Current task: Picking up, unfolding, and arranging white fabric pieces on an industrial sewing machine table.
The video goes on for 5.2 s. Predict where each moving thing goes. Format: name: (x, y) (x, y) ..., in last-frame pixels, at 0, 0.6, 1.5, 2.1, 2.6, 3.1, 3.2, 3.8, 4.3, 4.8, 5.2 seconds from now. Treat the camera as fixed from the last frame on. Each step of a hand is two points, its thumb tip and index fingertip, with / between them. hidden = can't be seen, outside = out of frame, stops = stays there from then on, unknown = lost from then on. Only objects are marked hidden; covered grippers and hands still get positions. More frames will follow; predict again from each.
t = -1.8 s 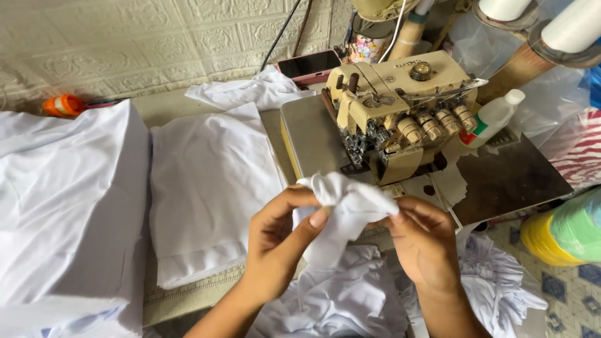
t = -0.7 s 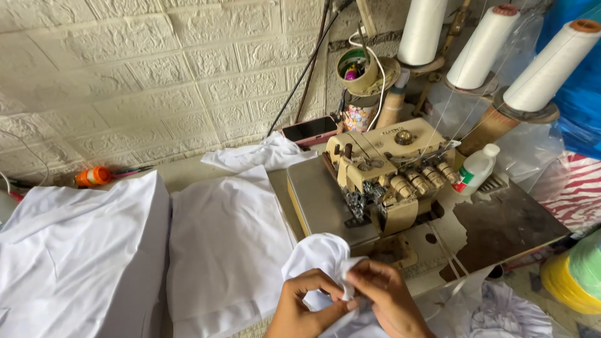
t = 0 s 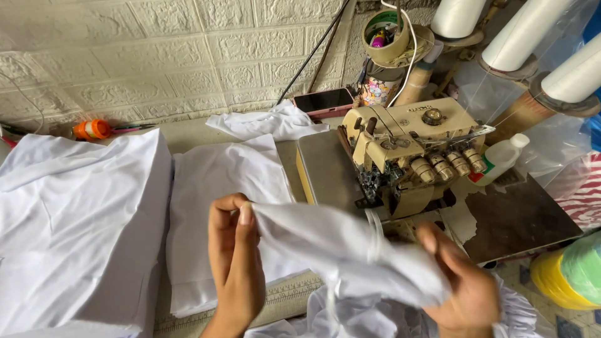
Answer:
white fabric piece: (343, 252) (335, 222) (343, 214) (357, 246) (349, 262) (345, 236) (346, 236) (363, 246) (349, 242) (344, 227) (336, 257)
left hand: (246, 211)/(252, 212) (334, 170)/(331, 164) (350, 197)/(339, 170) (342, 236)/(325, 214) (319, 248)/(303, 263) (288, 223)/(304, 254) (294, 231)/(288, 258) (334, 268)/(344, 270) (320, 298)/(313, 278) (317, 281)/(311, 258) (316, 306)/(329, 286)
right hand: (447, 251)/(429, 255) (382, 241)/(378, 241) (396, 236)/(389, 234) (425, 321)/(407, 305) outside/(411, 306) (399, 285)/(383, 273) (399, 285)/(386, 274) (402, 294)/(385, 263) (407, 319)/(403, 282) (393, 258)/(384, 249) (357, 264)/(346, 252)

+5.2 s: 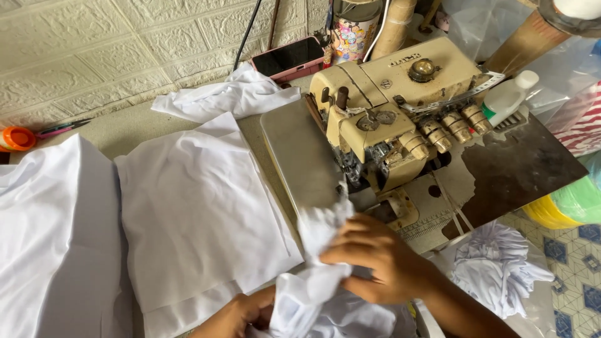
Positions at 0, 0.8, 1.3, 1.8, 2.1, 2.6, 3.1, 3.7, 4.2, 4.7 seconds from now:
white fabric piece: (202, 211) (203, 213) (208, 218) (206, 221) (205, 219) (206, 221) (202, 220) (202, 209) (188, 205) (191, 201)
left hand: outside/(310, 301) (202, 303)/(195, 286) (210, 312)/(208, 315) (285, 269)/(288, 263) (283, 259)/(284, 262) (294, 263)/(296, 265) (277, 261)/(277, 261) (239, 247)/(241, 248) (223, 236)/(226, 234) (164, 287)/(170, 273)
right hand: (340, 267)/(325, 259) (300, 270)/(288, 262) (308, 266)/(299, 262) (305, 270)/(299, 266) (310, 267)/(297, 268) (305, 264)/(300, 270) (293, 268)/(282, 240) (283, 289)/(281, 264) (245, 241)/(232, 202) (231, 215)/(237, 213)

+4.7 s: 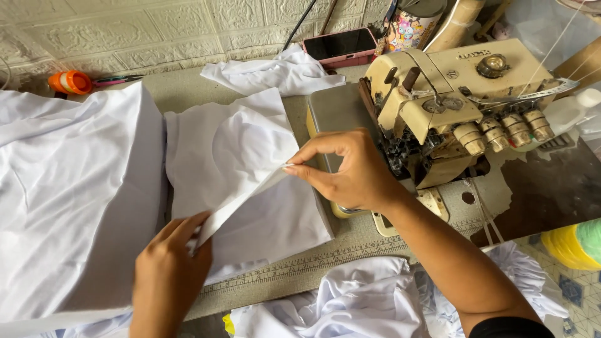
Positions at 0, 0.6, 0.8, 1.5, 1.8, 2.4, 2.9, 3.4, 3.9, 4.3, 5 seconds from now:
white fabric piece: (235, 160) (201, 145) (181, 60) (328, 255) (319, 245) (336, 237) (333, 238) (364, 259) (384, 278) (378, 255) (344, 175)
left hand: (202, 233)/(208, 221) (100, 206)/(109, 191) outside (245, 220)/(248, 214) (394, 232)/(393, 192) (411, 227)/(403, 187) (408, 220)/(387, 174) (353, 278)/(330, 284) (355, 292)/(369, 294) (339, 278)/(358, 285) (371, 238)/(357, 196)
right hand: (286, 169)/(291, 169) (259, 79)/(264, 80) outside (410, 192)/(410, 188) (407, 188)/(406, 183) (426, 201)/(420, 173) (392, 269)/(397, 263) (405, 281)/(403, 272) (433, 315)/(443, 321) (437, 268)/(435, 268) (434, 212)/(414, 196)

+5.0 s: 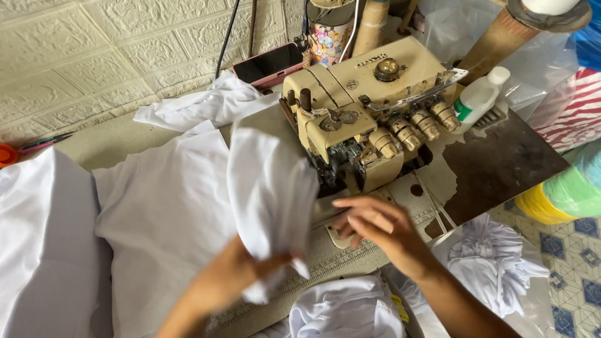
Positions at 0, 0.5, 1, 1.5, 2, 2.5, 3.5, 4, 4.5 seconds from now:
white fabric piece: (268, 202) (360, 262) (396, 289) outside (305, 314) (305, 282) (303, 277) (331, 281) (349, 302)
left hand: (299, 263)/(289, 218) (337, 273)/(338, 235) (323, 292)/(327, 289) (306, 275)/(310, 288) (203, 293)/(208, 296) (222, 261)/(233, 228) (336, 237)/(313, 197) (302, 303)/(285, 313) outside/(330, 331)
right hand: (356, 222)/(338, 209) (366, 195)/(371, 211) (473, 237)/(472, 258) (405, 294)/(367, 274) (367, 252)/(364, 243) (349, 216)/(345, 209) (373, 294)/(373, 288) (381, 292)/(381, 290) (406, 320)/(417, 323)

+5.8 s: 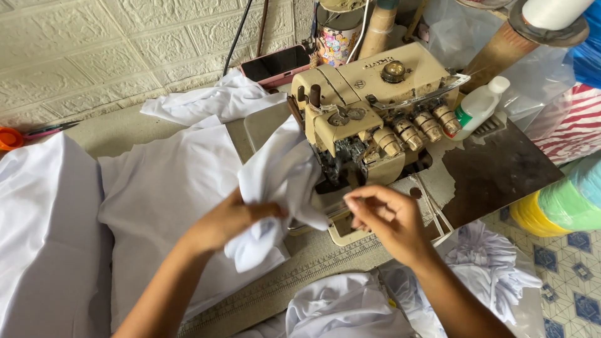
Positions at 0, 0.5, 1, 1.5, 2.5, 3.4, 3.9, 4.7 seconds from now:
white fabric piece: (277, 188) (352, 262) (351, 273) (348, 249) (340, 255) (318, 329) (311, 235) (301, 220)
left hand: (283, 217)/(284, 203) (349, 290)/(342, 271) (324, 261)/(312, 281) (309, 220)/(318, 228) (299, 243)/(313, 253) (237, 323)/outside (307, 187)/(296, 167) (314, 218)/(302, 179)
right hand: (353, 208)/(345, 200) (372, 175)/(368, 195) (430, 197)/(414, 208) (341, 291)/(359, 273) (352, 262)/(342, 237) outside/(376, 328) (360, 241)/(352, 247) (373, 236)/(363, 231)

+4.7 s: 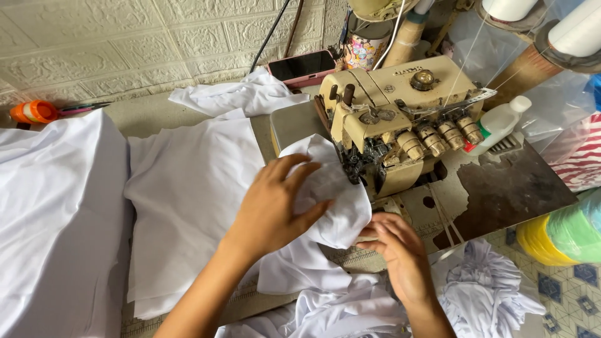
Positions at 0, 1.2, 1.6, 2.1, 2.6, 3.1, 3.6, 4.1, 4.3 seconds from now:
white fabric piece: (315, 207) (335, 259) (311, 229) (313, 227) (330, 225) (315, 231) (291, 200) (327, 244) (342, 302)
left hand: (329, 204)/(321, 167) (280, 259)/(290, 254) (251, 215)/(244, 239) (255, 224)/(253, 252) (281, 260)/(290, 252) (265, 285)/(262, 268) (265, 272)/(264, 256) (290, 310)/(300, 279) outside
right hand: (381, 230)/(372, 225) outside/(386, 324) (376, 305)/(350, 269) (366, 288)/(351, 263) (370, 296)/(358, 273) (382, 319)/(378, 304) (319, 231)/(317, 208) (361, 236)/(362, 228) outside/(374, 287)

